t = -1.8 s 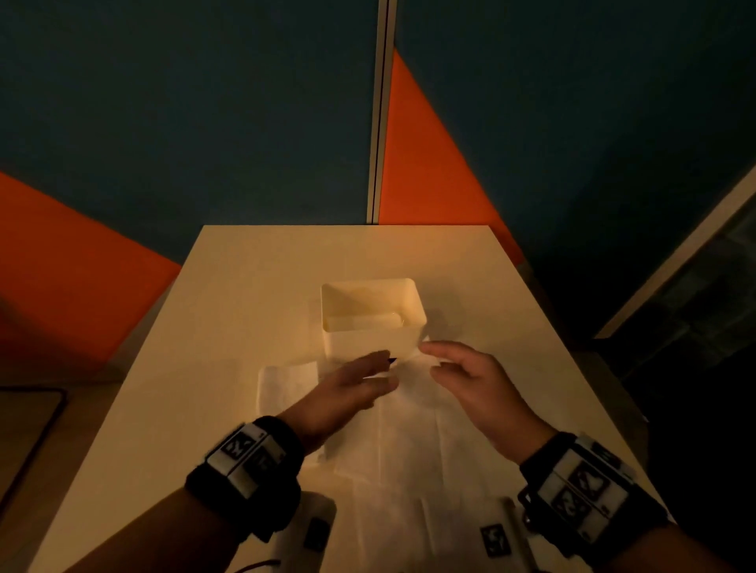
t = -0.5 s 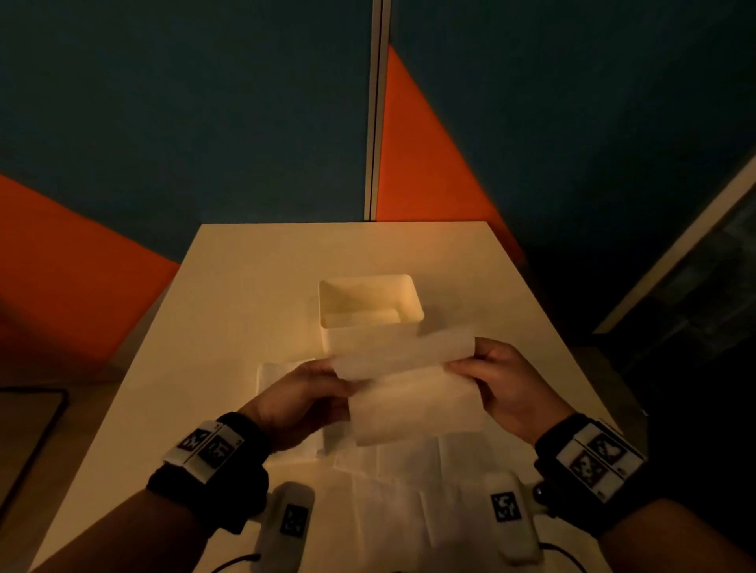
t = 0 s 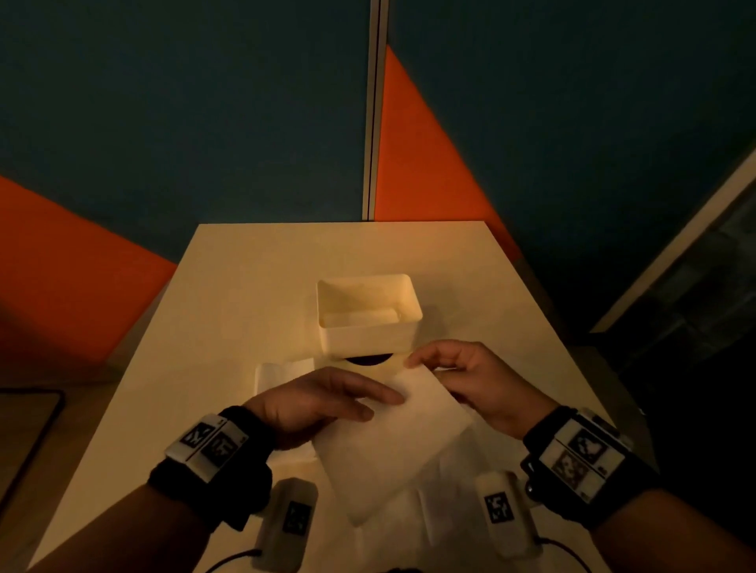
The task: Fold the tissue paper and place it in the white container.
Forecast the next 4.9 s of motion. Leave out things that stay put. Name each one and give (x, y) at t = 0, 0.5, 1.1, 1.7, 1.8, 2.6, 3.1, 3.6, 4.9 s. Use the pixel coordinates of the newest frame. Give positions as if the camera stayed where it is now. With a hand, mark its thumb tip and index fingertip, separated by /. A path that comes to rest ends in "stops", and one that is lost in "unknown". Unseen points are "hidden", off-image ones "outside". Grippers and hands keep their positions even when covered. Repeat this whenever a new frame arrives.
white tissue sheet: (390, 439) (294, 412) (290, 413) (288, 408) (289, 408) (280, 385) (280, 385) (280, 385) hidden
white tissue sheet: hidden (480, 406) (480, 406) (471, 411) (469, 405) (392, 393) (391, 370) (409, 413) (288, 410)
left hand: (373, 415)/(401, 398) (287, 417)/(290, 389) (279, 421)/(283, 393) (278, 415)/(275, 389) (285, 412)/(275, 386) (382, 353)/(393, 350) (370, 353)/(381, 352) (367, 378)/(385, 376) (274, 420)/(271, 378)
right hand: (420, 379)/(407, 369) (474, 432)/(487, 416) (475, 443)/(483, 416) (495, 406)/(496, 412) (491, 393)/(492, 400) (414, 317)/(415, 318) (426, 362)/(412, 347) (433, 373)/(434, 380) (505, 439)/(498, 428)

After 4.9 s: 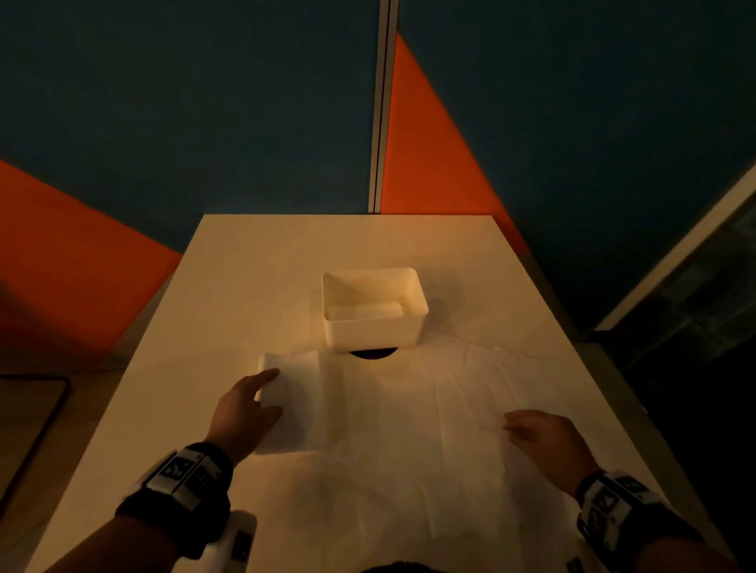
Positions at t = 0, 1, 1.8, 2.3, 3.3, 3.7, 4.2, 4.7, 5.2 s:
white tissue sheet: (293, 402) (290, 438) (290, 438) (290, 438) hidden hidden hidden hidden hidden
white tissue sheet: (490, 419) (405, 385) (429, 405) (352, 390) (291, 401) (293, 400) (278, 376) stops
white tissue sheet: hidden hidden hidden (459, 422) (454, 424) (447, 414) (408, 409) (385, 374) (413, 410)
left hand: (278, 411)/(276, 370) (407, 361)/(411, 348) (361, 360)/(391, 360) (331, 377)/(349, 354) (276, 406)/(279, 379) (281, 405)/(275, 382) (391, 420)/(390, 341) (369, 345)/(378, 346) (353, 374)/(373, 374)
right hand: (510, 435)/(503, 425) (393, 343)/(381, 342) (452, 359)/(449, 363) (480, 350)/(475, 337) (483, 430)/(490, 426) (476, 408)/(484, 410) (412, 396)/(407, 388) (426, 372)/(416, 355) (448, 378)/(437, 377)

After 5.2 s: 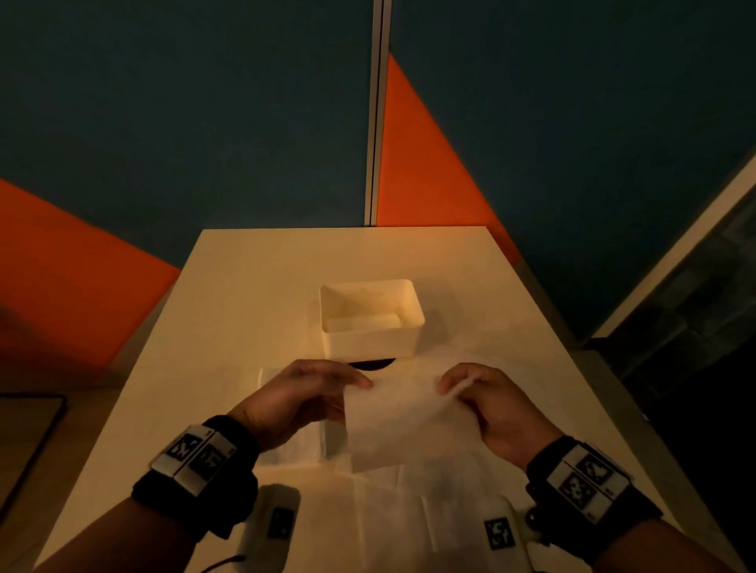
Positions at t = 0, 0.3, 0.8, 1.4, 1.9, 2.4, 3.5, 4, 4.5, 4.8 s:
white tissue sheet: (410, 419) (394, 446) (303, 411) (293, 413) (294, 413) (284, 393) (284, 393) (284, 393) (284, 393) hidden
white tissue sheet: hidden hidden (478, 405) (471, 405) (452, 387) (404, 389) (401, 392) (417, 392) (348, 394) (288, 412)
left hand: (350, 386)/(370, 385) (388, 410)/(404, 406) (294, 407)/(293, 384) (282, 420)/(279, 392) (292, 416)/(276, 383) (435, 432)/(411, 341) (367, 363)/(371, 354) (398, 375)/(412, 371) (333, 400)/(343, 379) (275, 418)/(287, 392)
right hand: (444, 388)/(434, 387) (421, 398)/(413, 404) (502, 430)/(501, 397) (500, 422)/(494, 414) (496, 386)/(500, 395) (410, 354)/(407, 355) (438, 374)/(430, 356) (413, 374)/(401, 357) (435, 399)/(437, 397) (502, 453)/(487, 421)

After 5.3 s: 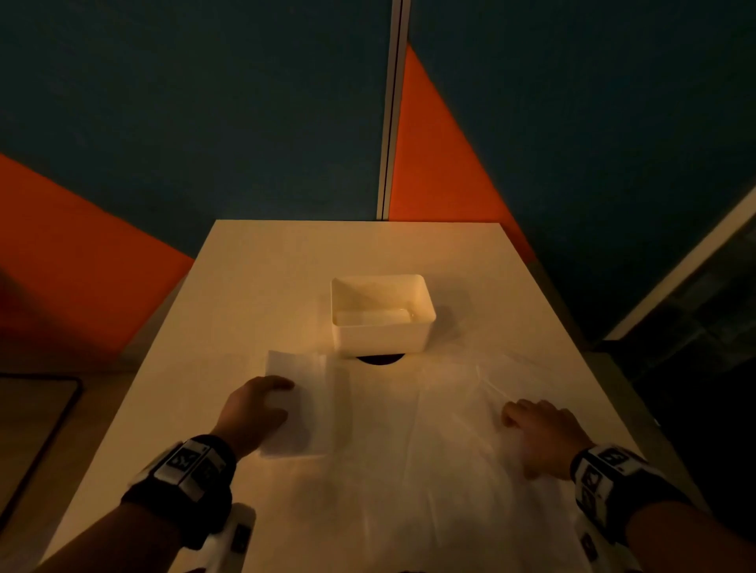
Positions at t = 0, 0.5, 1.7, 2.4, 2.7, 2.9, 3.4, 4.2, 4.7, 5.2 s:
white tissue sheet: (297, 403) (297, 403) (289, 377) (289, 377) (289, 377) (289, 377) (289, 377) hidden hidden hidden
white tissue sheet: (490, 419) (492, 419) (448, 384) (405, 371) (427, 414) (423, 432) (332, 395) (299, 404) (296, 403) (286, 378)
white tissue sheet: hidden hidden hidden hidden hidden hidden (515, 437) (515, 437) (505, 427) (463, 371)
left hand: (281, 417)/(295, 388) (282, 415)/(300, 387) (376, 394)/(375, 368) (385, 358)/(392, 356) (382, 393)/(388, 376) (376, 402)/(401, 392) (315, 395)/(328, 366) (281, 419)/(285, 380) (278, 417)/(281, 384) (382, 410)/(375, 360)
right hand: (517, 467)/(502, 423) (508, 440)/(513, 435) (471, 339)/(472, 336) (437, 383)/(429, 357) (454, 378)/(454, 376) (447, 386)/(451, 392) (496, 399)/(487, 381) (500, 477)/(481, 438) (516, 470)/(503, 444) (472, 376)/(462, 337)

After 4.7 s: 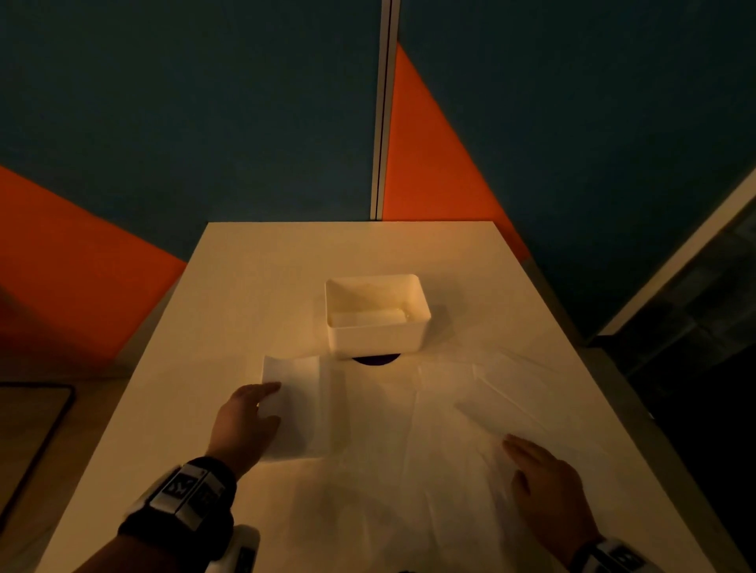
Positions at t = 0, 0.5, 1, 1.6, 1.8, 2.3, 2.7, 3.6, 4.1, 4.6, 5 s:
white tissue sheet: (292, 406) (281, 381) (281, 381) (281, 381) (281, 381) (281, 381) (281, 381) hidden hidden hidden hidden
white tissue sheet: (502, 425) (458, 371) (385, 337) (403, 374) (407, 390) (408, 444) (333, 402) (291, 411) (279, 383) stops
white tissue sheet: hidden hidden hidden hidden hidden hidden (511, 411) (513, 415) (488, 400) (426, 368) (411, 379)
left hand: (274, 420)/(277, 387) (378, 412)/(371, 361) (370, 341)/(385, 323) (386, 355)/(396, 356) (380, 368)/(389, 358) (390, 410)/(422, 398) (318, 387)/(334, 356) (278, 412)/(275, 373) (297, 398)/(292, 371) (389, 358)/(398, 357) (375, 354)/(383, 353)
right hand: (513, 467)/(500, 441) (468, 375)/(457, 336) (433, 345)/(418, 296) (445, 367)/(431, 348) (453, 366)/(441, 358) (440, 380)/(429, 386) (523, 416)/(507, 386) (514, 433)/(512, 422) (501, 377)/(507, 372) (448, 345)/(441, 323) (439, 377)/(429, 352)

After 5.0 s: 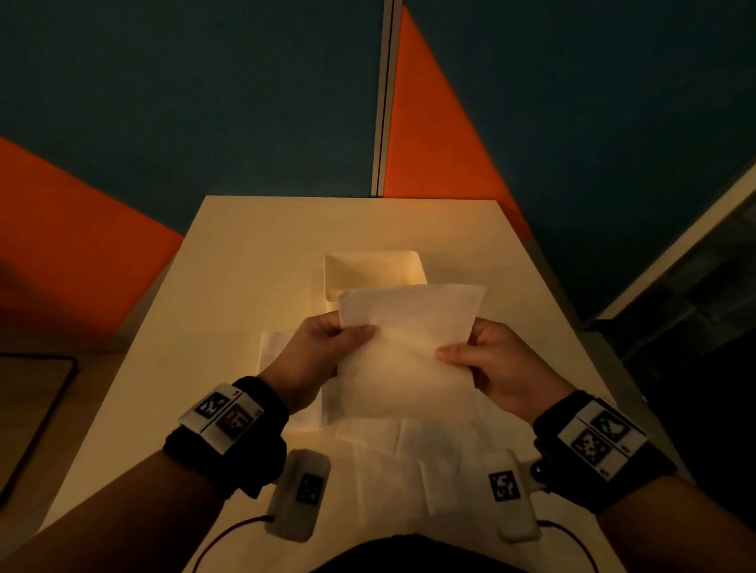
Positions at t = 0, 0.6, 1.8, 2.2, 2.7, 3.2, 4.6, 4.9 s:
white tissue sheet: (408, 351) (414, 409) (291, 379) (290, 379) (275, 349) (275, 349) (275, 349) hidden
white tissue sheet: hidden hidden (432, 410) (431, 414) (417, 386) (400, 370) (341, 361) (290, 380)
left hand: (372, 327)/(381, 326) (385, 368)/(413, 363) (277, 381)/(275, 358) (277, 379)/(275, 355) (370, 380)/(364, 311) (389, 334)/(386, 348) (323, 348)/(335, 327) (278, 379)/(280, 357)
right hand: (436, 350)/(427, 325) (429, 362)/(431, 367) (458, 405)/(467, 407) (452, 400)/(463, 405) (423, 363)/(430, 362) (441, 316)/(437, 308) (479, 356)/(473, 344) (478, 422)/(478, 385)

